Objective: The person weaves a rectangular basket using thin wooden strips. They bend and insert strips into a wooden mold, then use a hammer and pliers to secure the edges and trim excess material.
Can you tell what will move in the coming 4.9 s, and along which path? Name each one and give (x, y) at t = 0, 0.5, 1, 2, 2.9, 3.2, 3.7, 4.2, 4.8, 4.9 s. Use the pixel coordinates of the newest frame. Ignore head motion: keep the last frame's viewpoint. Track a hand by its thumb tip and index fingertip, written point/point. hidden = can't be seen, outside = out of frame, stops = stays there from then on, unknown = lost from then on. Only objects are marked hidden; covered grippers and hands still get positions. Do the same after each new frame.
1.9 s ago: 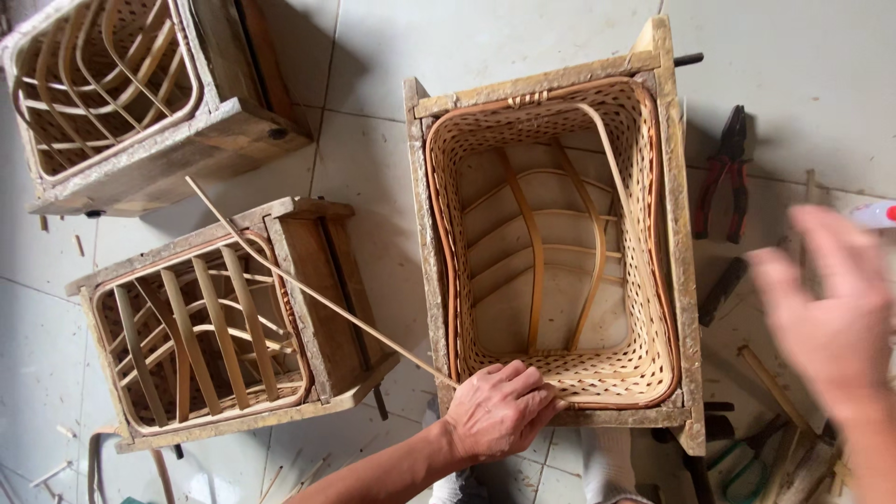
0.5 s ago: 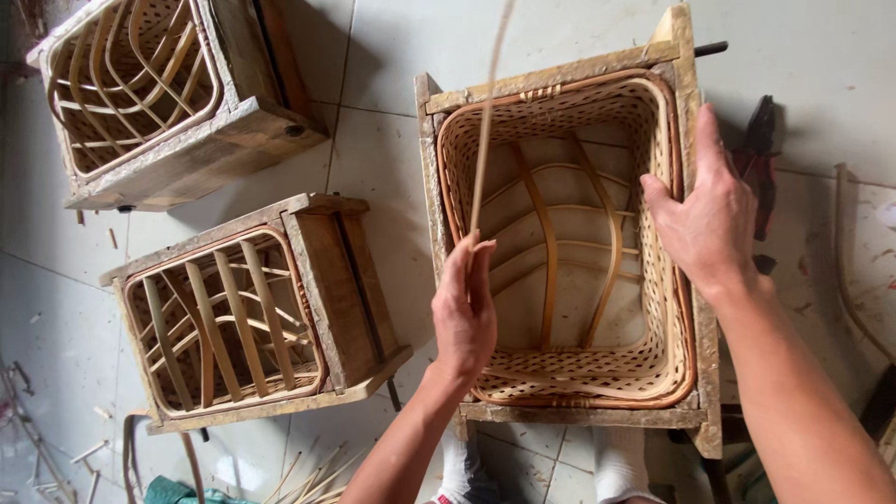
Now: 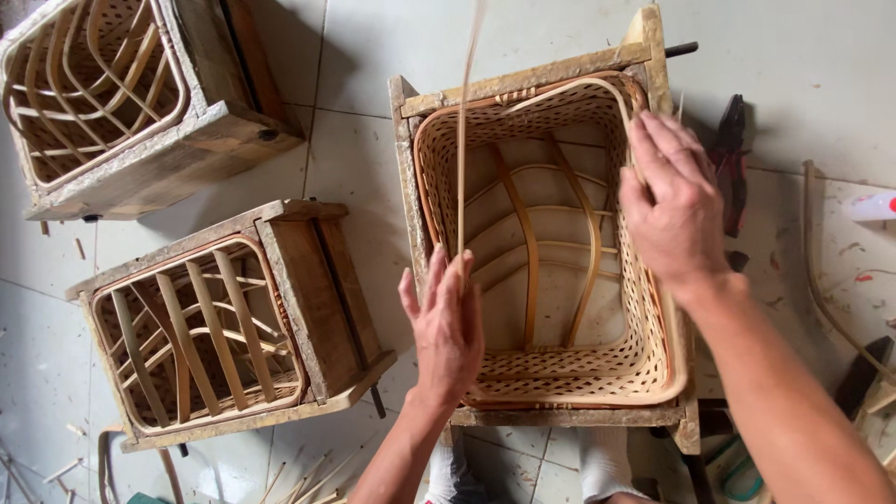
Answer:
long thin rattan rim strip: (574, 398) (571, 395) (578, 393) (587, 388) (580, 389) (594, 389) (580, 381) (566, 394) (553, 390) (551, 396)
left hand: (475, 287)/(464, 256) (468, 285)/(449, 250) (466, 291)/(454, 241) (577, 365)/(533, 384) (583, 88)/(592, 16) (552, 76)/(545, 82) (521, 127)/(513, 123) (541, 115)/(550, 98) (605, 88)/(569, 47) (608, 88)/(569, 52)
right hand: (629, 167)/(633, 123) (627, 165)/(639, 117) (623, 169)/(630, 124) (626, 174)/(639, 121) (662, 181)/(668, 116) (656, 185)/(710, 102) (621, 183)/(719, 109) (632, 128)/(693, 106) (627, 118)/(688, 84) (617, 172)/(661, 111)

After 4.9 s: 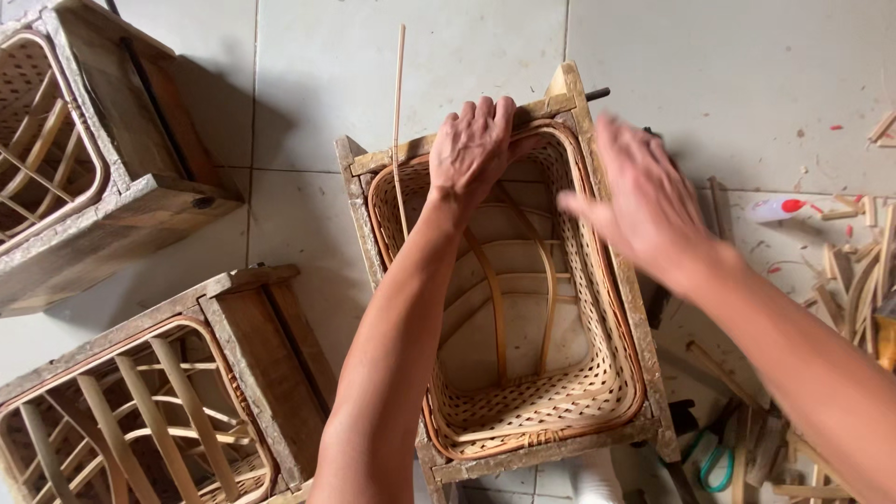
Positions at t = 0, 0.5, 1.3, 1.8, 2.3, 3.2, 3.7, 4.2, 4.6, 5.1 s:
long thin rattan rim strip: (543, 427) (535, 431) (562, 421) (581, 412) (575, 406) (571, 400) (560, 406) (555, 398) (553, 398) (549, 412)
thick curved bamboo strip: (720, 217) (720, 217) (720, 217) (720, 217) (720, 217) outside (660, 238) (643, 234) (629, 236) (607, 244)
left hand: (540, 137)/(500, 108) (540, 138)/(500, 107) (537, 139)/(507, 100) (541, 134)/(544, 75) (535, 129)/(524, 90) (542, 118)/(523, 93) (533, 129)/(522, 92) (532, 118)/(516, 86) (531, 120)/(511, 87) (558, 362)/(555, 361)
right hand: (567, 215)/(593, 159) (657, 441)/(626, 407) (568, 140)/(599, 114) (575, 127)/(580, 99) (629, 141)/(641, 99) outside (614, 146)/(609, 114) (589, 169)/(584, 142) (569, 166)/(570, 137) (634, 398)/(623, 385)

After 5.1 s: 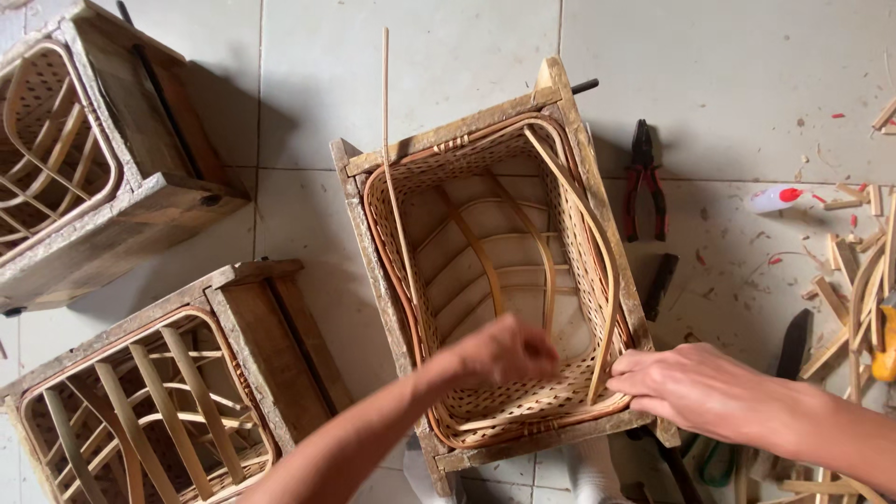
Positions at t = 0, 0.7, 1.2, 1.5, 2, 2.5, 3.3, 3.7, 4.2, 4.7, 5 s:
long thin rattan rim strip: (539, 416) (553, 420) (513, 420) (507, 418) (513, 413) (528, 405) (523, 388) (534, 401) (536, 391) (539, 387) (548, 383)
left hand: (550, 365)/(549, 364) (586, 418)/(578, 409) (361, 403)/(338, 437) (401, 290)/(384, 271) (415, 277)/(390, 245) (405, 283)/(376, 247) (402, 312)/(352, 276) (389, 218)/(324, 194) (384, 221)/(346, 201) (387, 227)/(345, 202) (394, 187)/(343, 173)
right hand: (626, 404)/(616, 390) (622, 408)/(614, 395) (562, 452)/(542, 420) (483, 453)/(456, 399) (492, 449)/(463, 402) (450, 223)/(425, 188) (450, 140)/(456, 142) (424, 142)/(421, 139) (395, 135)/(387, 130) (378, 148)/(372, 143) (385, 145)/(382, 140)

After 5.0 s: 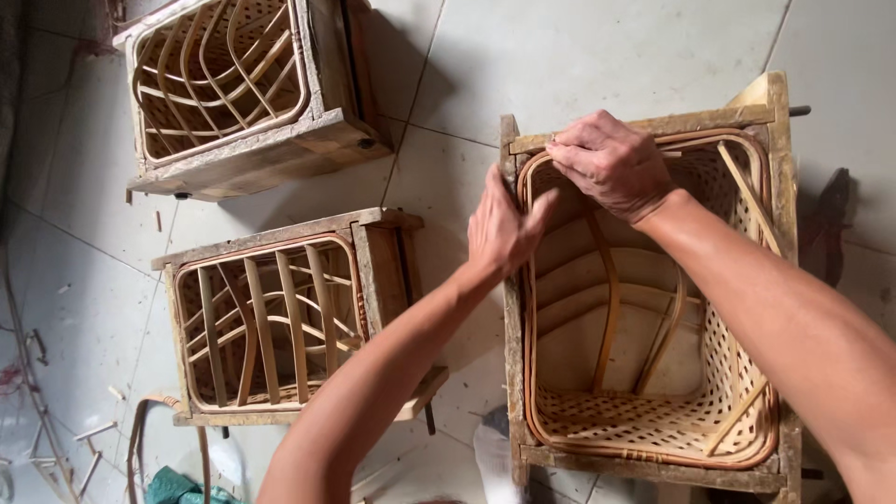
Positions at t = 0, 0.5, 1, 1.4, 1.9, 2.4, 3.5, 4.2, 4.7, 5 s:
long thin rattan rim strip: (641, 447) (638, 460) (666, 467) (644, 457) (625, 470) (643, 468) (547, 424) (656, 468) (652, 463) (656, 473)
left hand: (545, 204)/(501, 175) (548, 194)/(512, 163) (545, 199)/(510, 162) (541, 199)/(508, 160) (533, 210)/(504, 170) (526, 212)/(493, 173) (537, 207)/(506, 164) (607, 173)/(610, 133) (605, 173)/(626, 154) (598, 170)/(620, 162)
right hand: (557, 164)/(557, 158) (560, 407)/(572, 405) (579, 491)/(566, 442) (605, 413)/(621, 425) (654, 426)/(663, 436) outside/(749, 496) (701, 169)/(692, 154) (707, 158)/(695, 154) (671, 147)/(663, 150) outside

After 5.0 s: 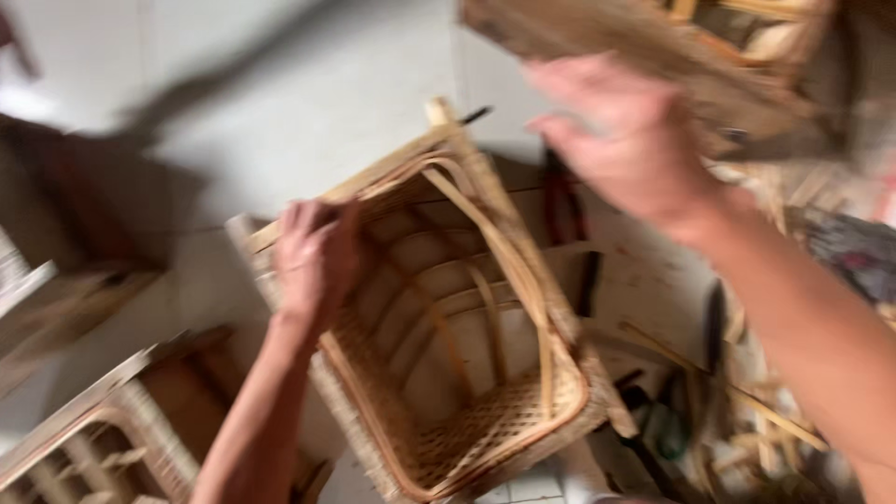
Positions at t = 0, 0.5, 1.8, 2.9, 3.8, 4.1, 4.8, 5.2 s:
long thin rattan rim strip: (511, 451) (510, 444) (510, 447) (503, 446) (504, 449) (512, 448) (533, 453) (552, 443)
thick curved bamboo strip: (525, 266) (525, 266) (525, 266) (525, 266) (525, 266) (525, 266) (525, 266) (568, 283)
yellow-handled pruning shears: (799, 268) (799, 268) hidden (431, 254) (421, 255) (422, 257) (774, 289) (742, 286)
left hand: (345, 220)/(357, 205) (340, 211)/(335, 206) (372, 205)/(374, 191) (371, 215)/(376, 186) (376, 224)/(382, 189) (372, 220)/(381, 187) (379, 206)/(400, 180) (389, 212)/(400, 182)
right hand: (546, 133)/(541, 96) (783, 316)/(779, 305) unknown

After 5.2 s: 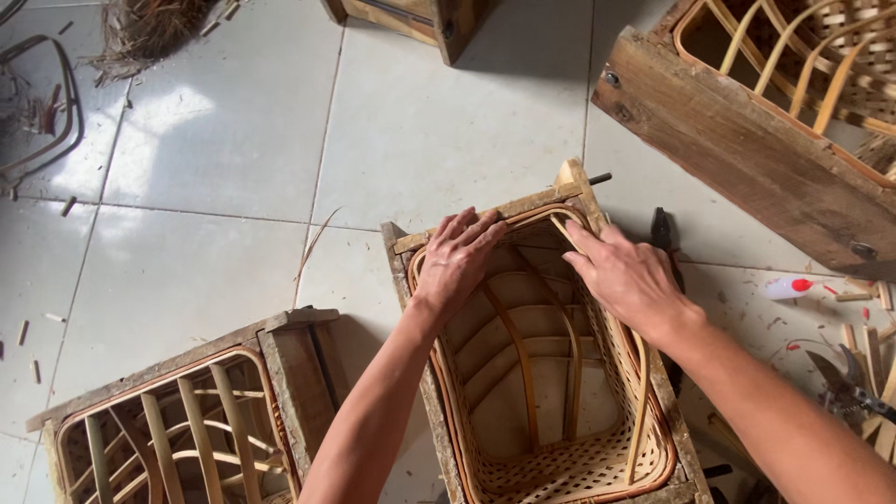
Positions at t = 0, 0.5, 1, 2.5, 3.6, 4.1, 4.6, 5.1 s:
long thin rattan rim strip: (588, 494) (578, 489) (602, 285) (554, 212) (554, 215) (553, 218) (547, 217) (527, 210)
thick curved bamboo strip: (641, 343) (752, 303) (674, 320) stops
left hand: (485, 240)/(502, 217) (489, 236)/(508, 213) (479, 245)/(502, 220) (498, 255)/(499, 242) (500, 257)/(498, 248) (496, 257)/(495, 248) (497, 259)/(497, 250) (485, 259)/(484, 253)
right hand: (574, 255)/(574, 216) (640, 232)/(626, 201) (513, 228)/(525, 241) (515, 230)/(517, 231) (513, 232)/(511, 231) (564, 227)/(591, 207) (563, 251)/(575, 232) (400, 274)/(443, 227)

